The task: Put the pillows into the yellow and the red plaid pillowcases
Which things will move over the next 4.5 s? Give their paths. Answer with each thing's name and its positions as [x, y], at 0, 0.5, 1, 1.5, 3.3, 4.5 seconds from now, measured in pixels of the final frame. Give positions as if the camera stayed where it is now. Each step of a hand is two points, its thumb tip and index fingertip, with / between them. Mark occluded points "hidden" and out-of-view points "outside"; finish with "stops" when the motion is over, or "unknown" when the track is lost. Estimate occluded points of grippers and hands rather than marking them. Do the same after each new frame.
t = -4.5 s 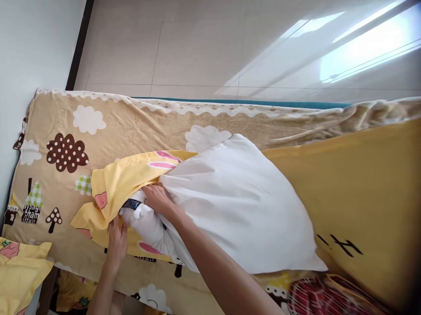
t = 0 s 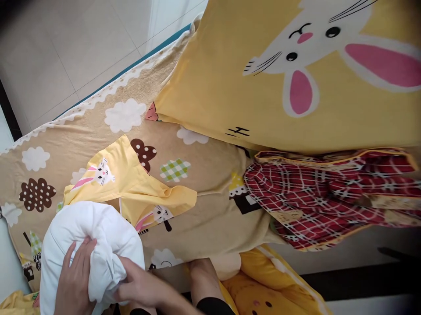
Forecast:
white pillow: [92, 254] [82, 267] [114, 246] [110, 227] [122, 218] hidden
small yellow bunny pillowcase: [128, 182] [127, 184] [126, 186] [139, 182] [141, 182] [133, 181]
left hand: [91, 273]/[100, 244] [72, 293]/[84, 282] [122, 245]/[123, 246] [109, 204]/[117, 195] [140, 202]/[141, 198] unknown
right hand: [106, 287]/[96, 270] [125, 193]/[119, 185] [127, 190]/[121, 187] [133, 191]/[131, 183] [158, 214]/[156, 202] [159, 224]/[155, 206]

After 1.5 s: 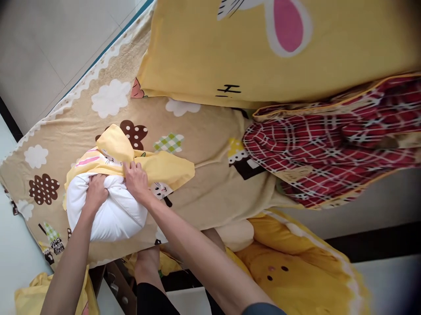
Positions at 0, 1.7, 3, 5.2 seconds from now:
white pillow: [107, 207] [116, 198] hidden [139, 247]
small yellow bunny pillowcase: [128, 162] [132, 163] [121, 162] [121, 188]
left hand: [104, 187]/[111, 178] [132, 181]/[134, 178] unknown
right hand: [126, 173]/[124, 166] [153, 192]/[151, 181] [153, 199]/[148, 184] [209, 186]/[226, 201]

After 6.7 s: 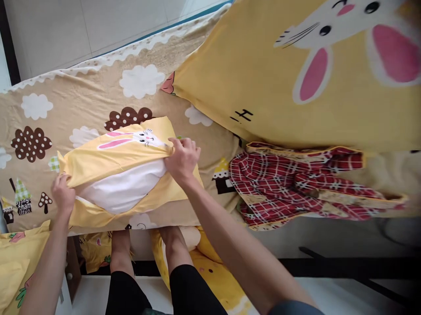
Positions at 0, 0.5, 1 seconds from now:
white pillow: [122, 188] [119, 184] [111, 177]
small yellow bunny pillowcase: [122, 166] [118, 157] [111, 157]
left hand: [66, 189]/[68, 179] [43, 193]/[41, 181] [36, 194]/[43, 177]
right hand: [173, 154]/[168, 141] [186, 150]/[172, 135] [174, 148]/[156, 135]

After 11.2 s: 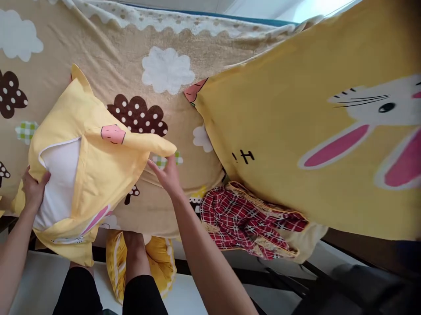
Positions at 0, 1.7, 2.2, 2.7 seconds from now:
small yellow bunny pillowcase: [89, 166] [77, 173] [80, 162] hidden
right hand: [149, 161]/[156, 152] [151, 166]/[139, 156] [149, 155]/[135, 155] [158, 134]/[157, 137]

